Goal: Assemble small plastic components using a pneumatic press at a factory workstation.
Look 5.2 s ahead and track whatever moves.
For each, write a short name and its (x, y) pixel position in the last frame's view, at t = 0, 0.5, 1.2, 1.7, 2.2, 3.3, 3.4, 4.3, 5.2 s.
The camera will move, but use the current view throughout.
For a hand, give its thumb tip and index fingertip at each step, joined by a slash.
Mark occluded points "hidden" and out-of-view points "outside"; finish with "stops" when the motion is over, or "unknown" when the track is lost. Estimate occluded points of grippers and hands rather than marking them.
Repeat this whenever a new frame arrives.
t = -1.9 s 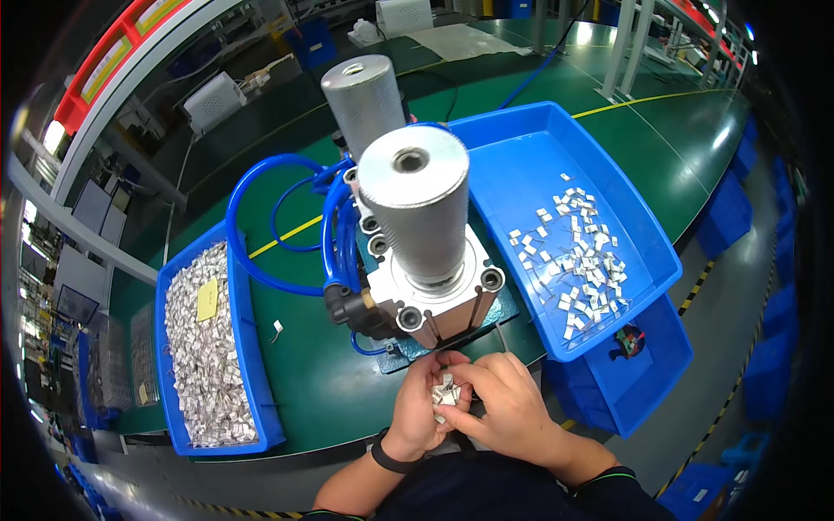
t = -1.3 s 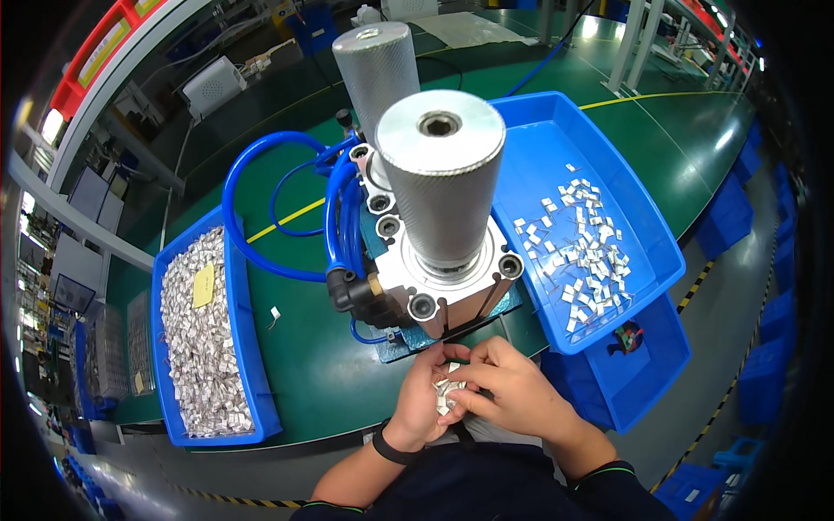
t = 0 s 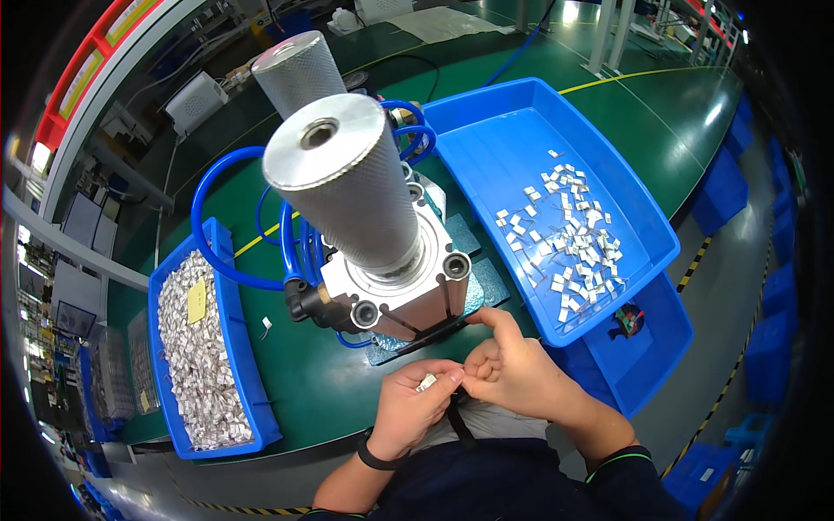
handful of small white components: (426, 383) (441, 388) (442, 384) (441, 382) (440, 382) (440, 382) (440, 382) (442, 395) (426, 373)
small white wired component: (463, 375) (463, 359) (457, 339) hidden hidden hidden hidden hidden hidden
small white wired component: hidden hidden hidden hidden hidden hidden hidden (449, 381) (463, 354)
left hand: (455, 377)/(457, 367) (449, 356)/(457, 362) (446, 344)/(459, 345) (445, 342)/(449, 356) (443, 342)/(447, 357) (443, 343)/(446, 359) (443, 344)/(448, 356) (426, 347)/(462, 342) (452, 358)/(457, 358)
right hand: (466, 379)/(474, 324) (468, 364)/(466, 373) (465, 344)/(466, 354) (461, 334)/(461, 341) (460, 335)/(460, 343) (461, 332)/(460, 340) (461, 333)/(460, 340) (454, 393)/(448, 370) (470, 353)/(463, 343)

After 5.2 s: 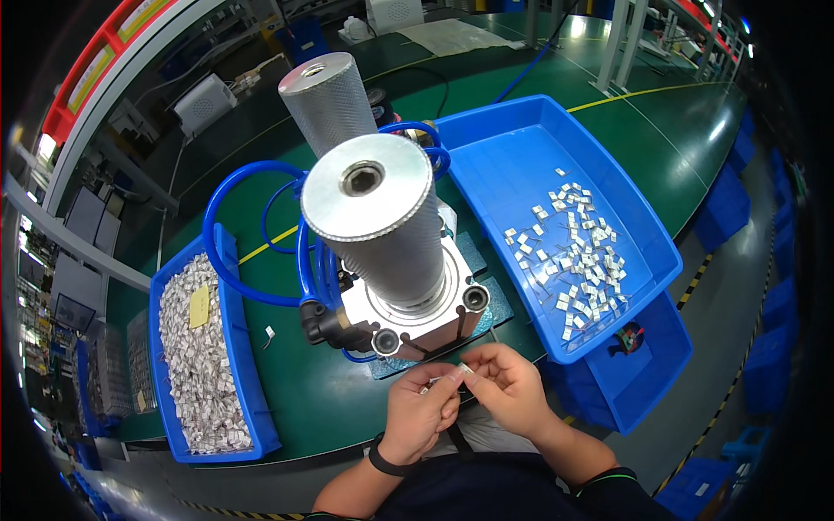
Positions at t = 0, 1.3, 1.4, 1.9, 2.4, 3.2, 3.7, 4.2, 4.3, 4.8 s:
handful of small white components: (427, 388) hidden hidden hidden hidden (443, 411) hidden hidden hidden hidden
left hand: (453, 373)/(458, 374) (441, 361)/(446, 374) (441, 360)/(444, 377) (439, 358)/(444, 378) (439, 360)/(444, 377) (427, 361)/(463, 357) (448, 370)/(452, 368) (448, 365)/(459, 359) (449, 365)/(459, 356) (448, 363)/(456, 352)
right hand: (471, 370)/(465, 359) (458, 347)/(457, 357) stops

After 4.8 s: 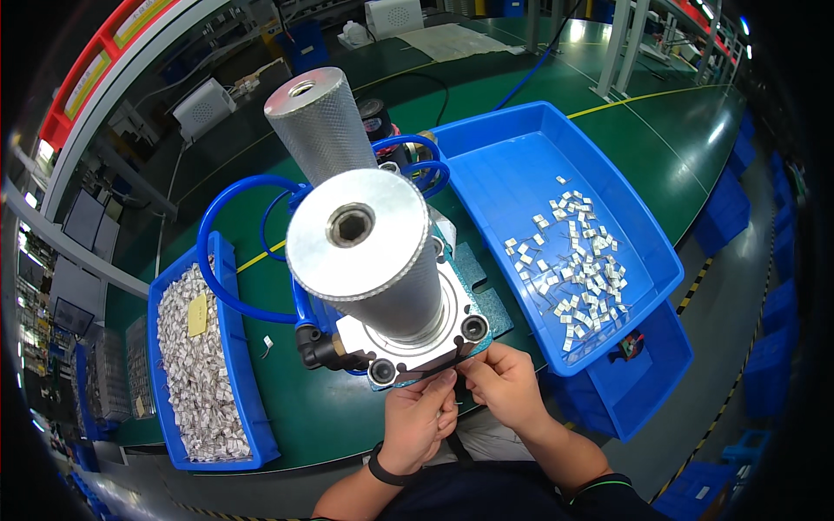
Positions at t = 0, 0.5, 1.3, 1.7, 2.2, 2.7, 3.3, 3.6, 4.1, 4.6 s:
small white wired component: hidden hidden hidden (433, 416) (461, 392) (457, 396) (465, 383) (455, 369) hidden hidden
left hand: (447, 376)/(456, 364) (447, 377)/(455, 367) (419, 378)/(454, 373) (419, 374)/(458, 374) (443, 389)/(457, 384) (444, 383)/(454, 382) (447, 384)/(457, 376) (448, 378)/(454, 367) stops
right hand: (464, 363)/(462, 371) (464, 363)/(463, 372) (450, 425)/(445, 402) (450, 418)/(447, 407) (471, 399)/(469, 385) (463, 397)/(462, 397) (469, 383)/(474, 388) (464, 362)/(467, 372) (463, 358)/(467, 370) (464, 355)/(467, 367)

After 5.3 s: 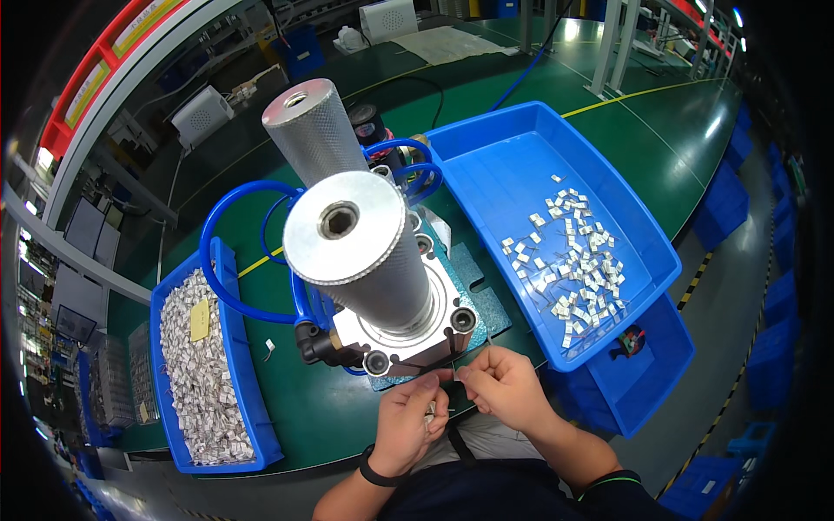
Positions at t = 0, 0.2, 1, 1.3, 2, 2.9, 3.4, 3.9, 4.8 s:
left hand: (431, 379)/(449, 375) (419, 378)/(448, 378) (408, 373)/(454, 374) (443, 387)/(452, 385) (444, 383)/(453, 383) (444, 382)/(452, 366) (444, 381)/(452, 365) (444, 388)/(455, 368) (416, 370)/(445, 366)
right hand: (462, 370)/(467, 379) (487, 372)/(484, 376) (452, 400)/(451, 397) (460, 398)/(462, 398) (462, 397)/(462, 399) (456, 361)/(458, 369) (457, 359)/(458, 367) (460, 371)/(464, 377) (448, 424)/(446, 401)

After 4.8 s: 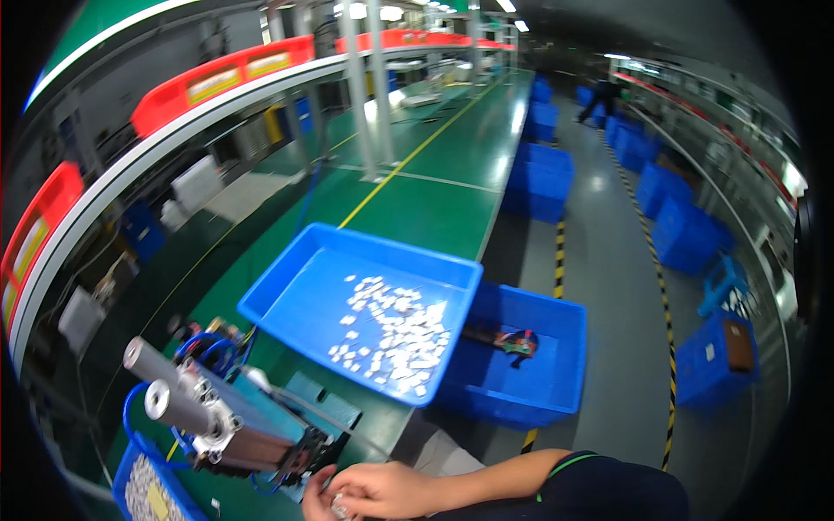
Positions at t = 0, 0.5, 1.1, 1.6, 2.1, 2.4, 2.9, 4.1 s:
handful of small white components: (341, 508) (336, 512) (340, 519) (360, 516) (353, 512) (353, 509) (346, 510) hidden
small white wired component: hidden hidden hidden hidden hidden (331, 495) (339, 476) (340, 463)
left hand: (314, 479)/(334, 467) (306, 482)/(331, 478) (317, 494)/(336, 491) (320, 482)/(353, 478) (322, 478)/(350, 475) (327, 480)/(348, 480) (332, 489)/(345, 480) (343, 474)/(343, 463)
right hand: (347, 503)/(338, 489) (356, 503)/(348, 489) (394, 399)/(406, 381) (363, 520)/(343, 504) (358, 515)/(345, 500) (340, 497)/(338, 491) (350, 472)/(346, 471) (343, 459)/(345, 462)

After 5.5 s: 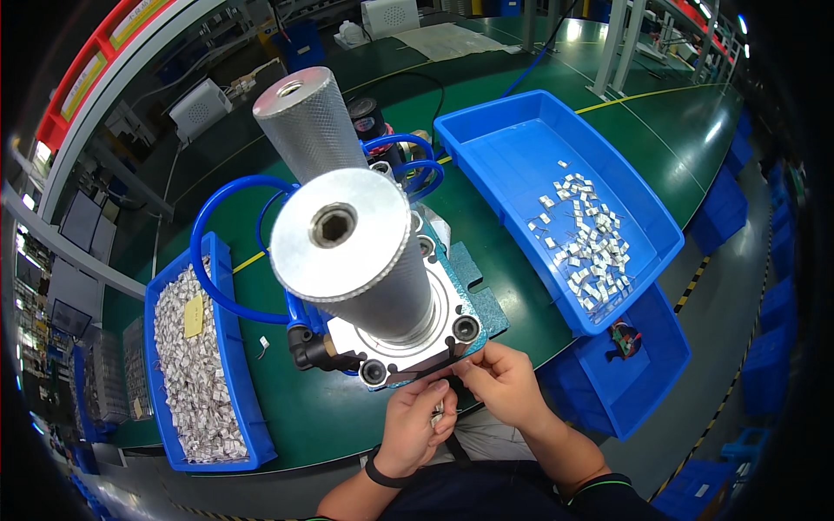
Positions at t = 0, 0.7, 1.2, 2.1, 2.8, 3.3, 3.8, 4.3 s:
handful of small white components: (437, 414) (435, 420) (432, 414) (441, 419) (422, 409) (421, 406) (420, 403) (412, 401)
small white wired component: hidden hidden (448, 400) (461, 410) (465, 408) (463, 410) (460, 389) (460, 400)
left hand: (441, 385)/(452, 367) (422, 373)/(458, 374) (423, 375)/(457, 388) (437, 375)/(458, 391) (453, 403)/(461, 405) (438, 394)/(450, 395) (451, 387)/(458, 386) (442, 384)/(448, 376)
right hand: (461, 368)/(459, 371) (447, 417)/(441, 395) (460, 397)/(463, 392) (470, 402)/(470, 377) (470, 415)/(483, 387) (473, 412)/(487, 388) (465, 397)/(469, 397) (464, 403)/(471, 404)

